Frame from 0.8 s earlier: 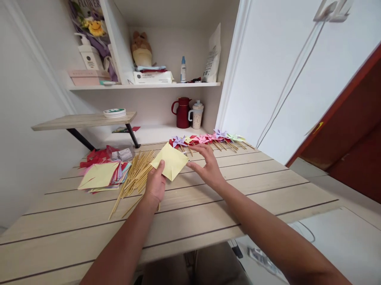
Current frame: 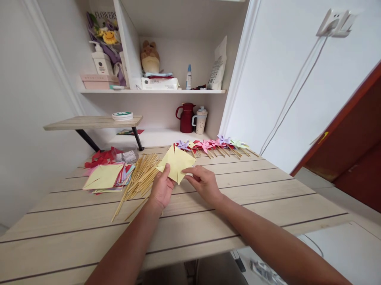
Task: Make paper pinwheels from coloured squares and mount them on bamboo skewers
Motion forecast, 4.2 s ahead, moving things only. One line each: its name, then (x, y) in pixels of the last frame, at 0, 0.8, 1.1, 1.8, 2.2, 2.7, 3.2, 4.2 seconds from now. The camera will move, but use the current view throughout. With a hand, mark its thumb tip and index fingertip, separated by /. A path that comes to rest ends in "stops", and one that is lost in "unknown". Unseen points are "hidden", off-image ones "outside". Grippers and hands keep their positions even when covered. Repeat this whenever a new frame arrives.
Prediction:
yellow pinwheel paper square: (175, 163) (179, 162) (180, 164) (180, 165) (185, 167) (187, 169) (193, 163) (187, 168)
left hand: (171, 162)/(174, 158) (180, 166)/(179, 159) (183, 168)/(181, 163) (187, 172)/(183, 166) (184, 175)/(183, 174) (183, 175)/(184, 167) (182, 169)/(175, 153) (187, 171)/(184, 167)
right hand: (185, 175)/(182, 174) (186, 170)/(190, 176) (186, 171)/(190, 176) (185, 171)/(192, 177) (192, 168)/(201, 144) (188, 174)/(188, 163) (191, 167)/(192, 165) (188, 168)/(187, 169)

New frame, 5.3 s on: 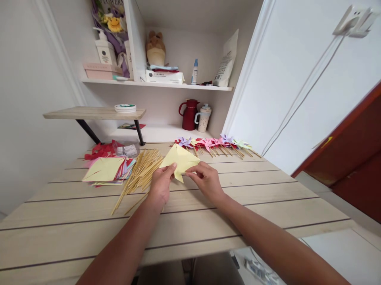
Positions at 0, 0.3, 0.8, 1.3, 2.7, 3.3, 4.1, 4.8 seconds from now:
yellow pinwheel paper square: (179, 162) (181, 161) (182, 161) (183, 162) (191, 164) (196, 161) (195, 164) (191, 169)
left hand: (179, 163)/(178, 164) (182, 164)/(180, 165) (185, 165)/(181, 165) (185, 165)/(181, 164) (188, 166)/(186, 166) (188, 165)/(186, 162) (182, 159)/(186, 162) (190, 170)/(187, 173)
right hand: (186, 172)/(186, 174) (188, 169)/(188, 174) (188, 169)/(190, 175) (186, 170)/(190, 175) (191, 171)/(191, 167) (194, 163)/(194, 162) (195, 165)/(194, 163) (191, 172)/(189, 170)

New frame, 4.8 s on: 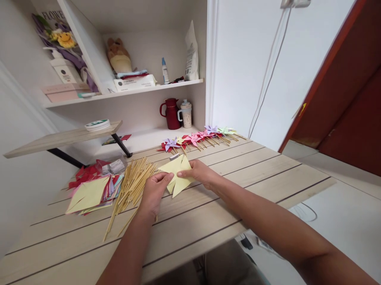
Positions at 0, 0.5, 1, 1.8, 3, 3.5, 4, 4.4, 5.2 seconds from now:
yellow pinwheel paper square: (177, 173) (162, 167) (166, 167) (164, 163) (165, 163) (167, 164) (176, 167) (180, 170) (180, 160)
left hand: (176, 174)/(175, 177) (163, 169)/(162, 171) (164, 169)/(164, 169) (164, 167)/(164, 168) (168, 168)/(167, 171) (169, 168)/(168, 172) (176, 173)/(174, 177) (175, 173)/(175, 178) (177, 168)/(179, 163)
right hand: (176, 176)/(176, 174) (176, 172)/(176, 151) (173, 178)/(171, 174) (174, 172)/(176, 172) (175, 170)/(180, 174) (175, 171)/(180, 175) (176, 175)/(175, 161) (176, 175)/(177, 170) (181, 159)/(181, 156)

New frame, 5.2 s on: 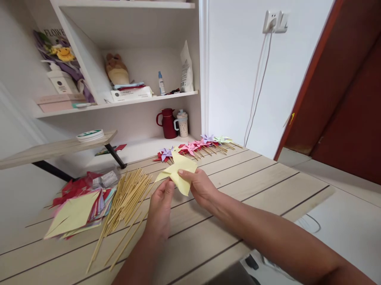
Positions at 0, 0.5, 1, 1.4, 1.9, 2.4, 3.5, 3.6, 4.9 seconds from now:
yellow pinwheel paper square: (177, 171) (174, 176) (172, 178) (155, 177) (161, 177) (165, 176) (170, 181) (172, 181) (178, 175)
left hand: (173, 181)/(176, 175) (176, 182)/(175, 177) (171, 181)/(169, 182) (154, 179)/(153, 178) (159, 181)/(160, 182) (164, 181)/(162, 184) (164, 184)/(164, 190) (165, 185)/(165, 191) (171, 179)/(170, 174)
right hand: (178, 171)/(178, 167) (174, 178)/(174, 171) (172, 179)/(172, 173) (172, 190)/(167, 173) (168, 187)/(170, 191) (170, 184)/(176, 189) (176, 176)/(179, 151) (175, 178)/(175, 157) (177, 173)/(184, 175)

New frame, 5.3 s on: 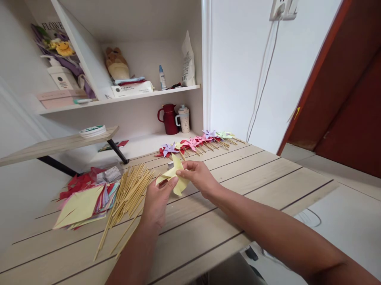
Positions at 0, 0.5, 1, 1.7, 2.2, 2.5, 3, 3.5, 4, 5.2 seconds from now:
yellow pinwheel paper square: (176, 174) (176, 174) (175, 175) (158, 172) (160, 173) (160, 172) (171, 173) (158, 172) (165, 171) (168, 171)
left hand: (178, 176)/(174, 172) (177, 177)/(175, 177) (175, 176)/(171, 178) (157, 173)/(157, 174) (161, 173)/(161, 175) (159, 172)/(159, 171) (170, 174)/(168, 175) (157, 172)/(156, 173) (164, 174)/(163, 174) (169, 173)/(166, 175)
right hand: (175, 171)/(184, 175) (175, 170)/(183, 174) (175, 171)/(181, 174) (179, 175)/(175, 166) (174, 182)/(170, 181) (173, 180)/(173, 156) (177, 175)/(177, 153) (181, 173)/(170, 167) (173, 178)/(173, 179) (174, 175)/(178, 179)

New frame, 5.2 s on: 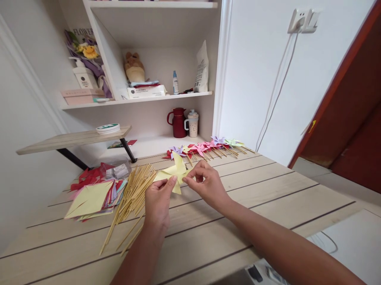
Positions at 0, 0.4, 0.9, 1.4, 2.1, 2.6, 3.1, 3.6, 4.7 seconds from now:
yellow pinwheel paper square: (178, 173) (178, 172) (184, 174) (184, 174) (184, 175) (185, 174) (184, 175) (178, 172) (162, 171)
left hand: (179, 176)/(175, 177) (179, 175)/(175, 177) (183, 179)/(180, 181) (183, 179)/(180, 180) (183, 179)/(178, 180) (184, 179)/(179, 180) (183, 179)/(179, 180) (176, 176)/(171, 177) (161, 174)/(158, 176)
right hand: (184, 178)/(188, 182) (190, 167)/(190, 162) (185, 179)/(189, 179) (187, 176)/(191, 179) (188, 177)/(191, 179) (188, 177)/(191, 178) (187, 178)/(191, 180) (190, 169)/(188, 165) (183, 172)/(183, 174)

